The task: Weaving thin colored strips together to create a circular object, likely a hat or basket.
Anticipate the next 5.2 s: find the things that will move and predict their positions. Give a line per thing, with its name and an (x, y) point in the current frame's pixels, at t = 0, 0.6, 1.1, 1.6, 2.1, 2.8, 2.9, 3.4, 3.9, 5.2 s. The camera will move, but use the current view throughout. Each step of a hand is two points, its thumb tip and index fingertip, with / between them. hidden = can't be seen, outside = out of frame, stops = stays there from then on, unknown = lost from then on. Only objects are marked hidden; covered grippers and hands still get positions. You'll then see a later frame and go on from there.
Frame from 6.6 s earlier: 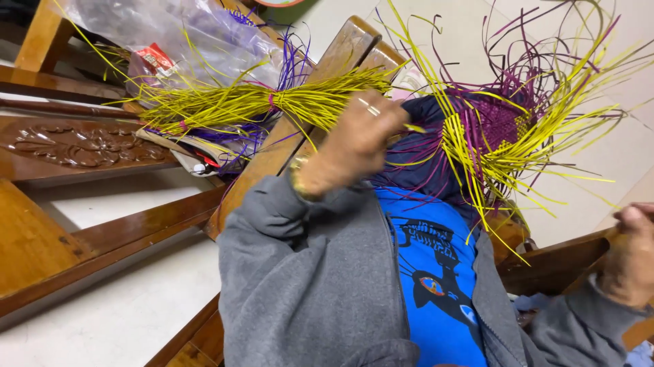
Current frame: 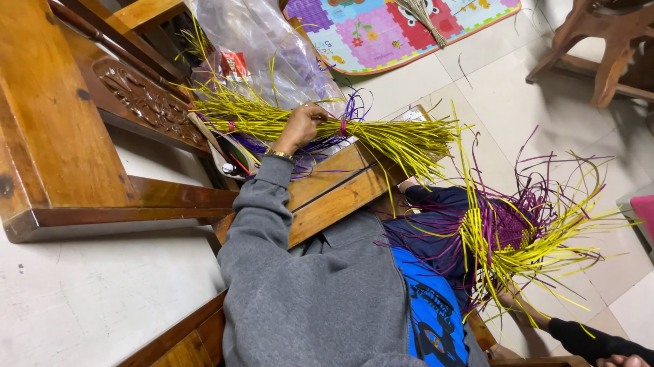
tied bundle of yellow strips: (327, 126) (330, 125) (330, 125) (336, 125) (340, 127) (338, 132) (336, 134) (325, 135) (324, 136) (347, 156)
left hand: (324, 122)/(331, 119) (333, 123)/(338, 119) (341, 123)/(346, 121) (360, 118)/(365, 112) (376, 118)/(379, 119) (382, 112)/(362, 125) (379, 120)/(359, 131) (369, 131)/(365, 140) (368, 133)/(363, 142) (552, 318)/(565, 313)

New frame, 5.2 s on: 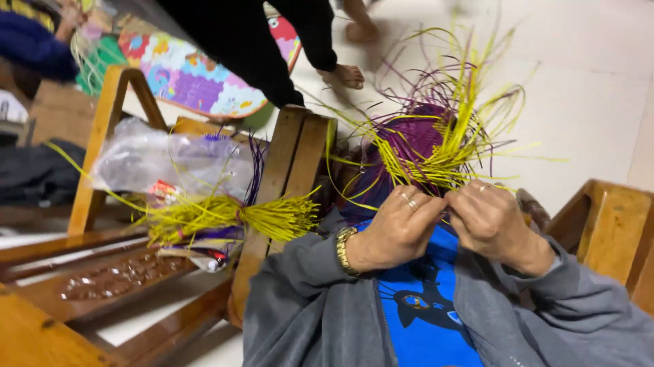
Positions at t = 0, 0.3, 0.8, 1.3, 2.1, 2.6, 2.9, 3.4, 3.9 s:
single yellow strip: (446, 202) (450, 200) (452, 165) (476, 146) (451, 201) (407, 155) (437, 159) (414, 165) (350, 134)
left hand: (442, 216)/(447, 203) (444, 213)/(449, 206) (346, 182)/(354, 179) (333, 179)/(337, 178) (424, 224)/(427, 232) (297, 178)/(303, 177) (390, 154)/(391, 149) (365, 152)/(377, 156) (276, 133)/(282, 126)
right hand: (447, 208)/(449, 204) (456, 216)/(451, 205) (597, 161)/(600, 158) (636, 143)/(634, 159) (492, 171)/(480, 164) (589, 107)/(580, 105) (469, 145)/(468, 147) (433, 166)/(434, 165) (475, 125)/(472, 125)

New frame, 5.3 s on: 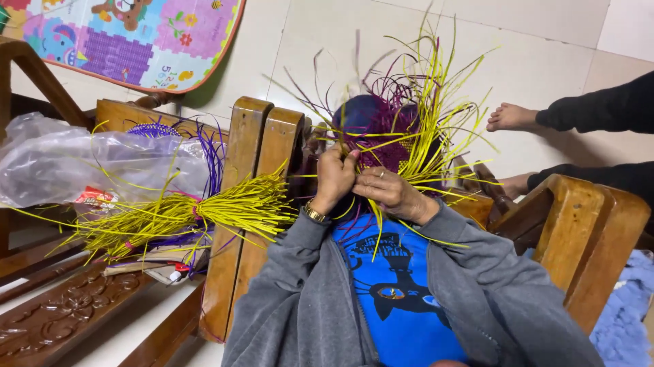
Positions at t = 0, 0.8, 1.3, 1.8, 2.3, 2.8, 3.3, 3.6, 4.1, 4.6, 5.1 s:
purple and yellow woven piece: (390, 155) (411, 141) (419, 137) (415, 143) (414, 146) (412, 143) (414, 146) (420, 145) (419, 140) stops
left hand: (355, 152)/(354, 155) (392, 137)/(391, 139) (388, 148)/(381, 149) (390, 133)/(395, 132) (389, 135)/(384, 139) (385, 131)/(381, 136) (388, 136)/(389, 139) (400, 130)/(394, 136) (390, 121)/(375, 118) (397, 129)/(399, 126) (383, 133)/(388, 123)
right hand: (368, 190)/(353, 187) (401, 145)/(403, 141) (397, 132)/(391, 131) (408, 126)/(411, 130) (399, 139)/(400, 139) (396, 135)/(392, 134) (462, 117)/(457, 116) (498, 106)/(503, 112) (410, 138)/(404, 136) stops

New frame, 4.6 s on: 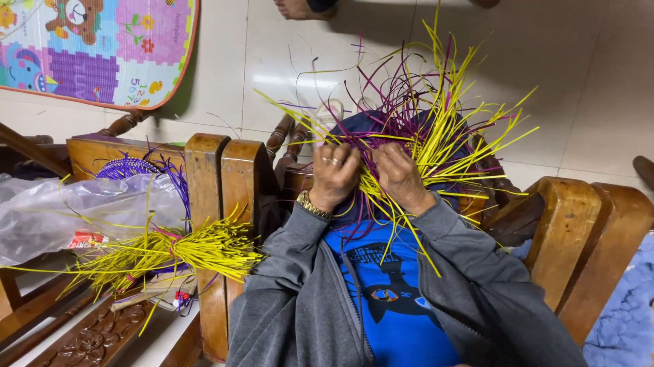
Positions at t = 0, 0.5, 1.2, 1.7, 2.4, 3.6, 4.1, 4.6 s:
left hand: (359, 154)/(360, 151) (344, 162)/(348, 150) (364, 151)/(360, 155) (359, 158)/(359, 160) (361, 153)/(364, 157) (354, 156)/(356, 156) (335, 136)/(339, 137) (344, 168)/(345, 168)
right hand: (379, 157)/(373, 157) (375, 157)/(370, 155) (378, 155)/(366, 150) (373, 156)/(371, 155) (373, 164)/(370, 160) (362, 168)/(361, 170) (359, 168)/(360, 171) (361, 168)/(362, 165)

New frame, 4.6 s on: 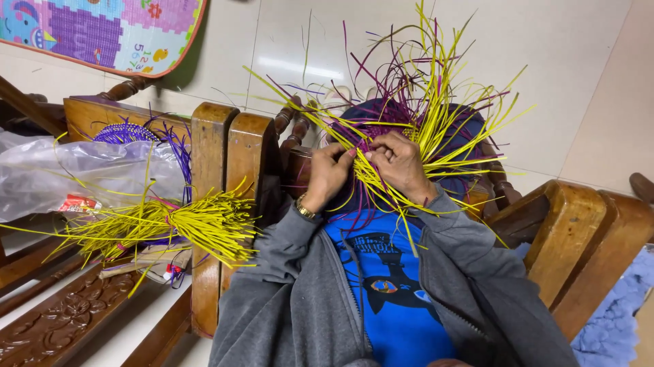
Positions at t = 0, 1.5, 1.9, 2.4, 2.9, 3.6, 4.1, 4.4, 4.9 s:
purple and yellow woven piece: (388, 146) (376, 141) (379, 140) (372, 142) (368, 139) (375, 140) (375, 144) (370, 142) (366, 144)
left hand: (353, 151)/(353, 151) (342, 152)/(348, 152) (343, 150)/(345, 147) (343, 152)/(347, 149) (339, 150)/(343, 146) (340, 153)/(344, 145) (345, 152)/(346, 153) (340, 151)/(344, 146) (342, 144)/(346, 146)
right hand: (371, 151)/(373, 148) (349, 162)/(347, 157) (345, 156)/(337, 150) (346, 153)/(341, 154) (337, 158)/(336, 158) (338, 148)/(341, 145) (346, 162)/(343, 146) (342, 148)/(333, 140) (347, 154)/(342, 154)

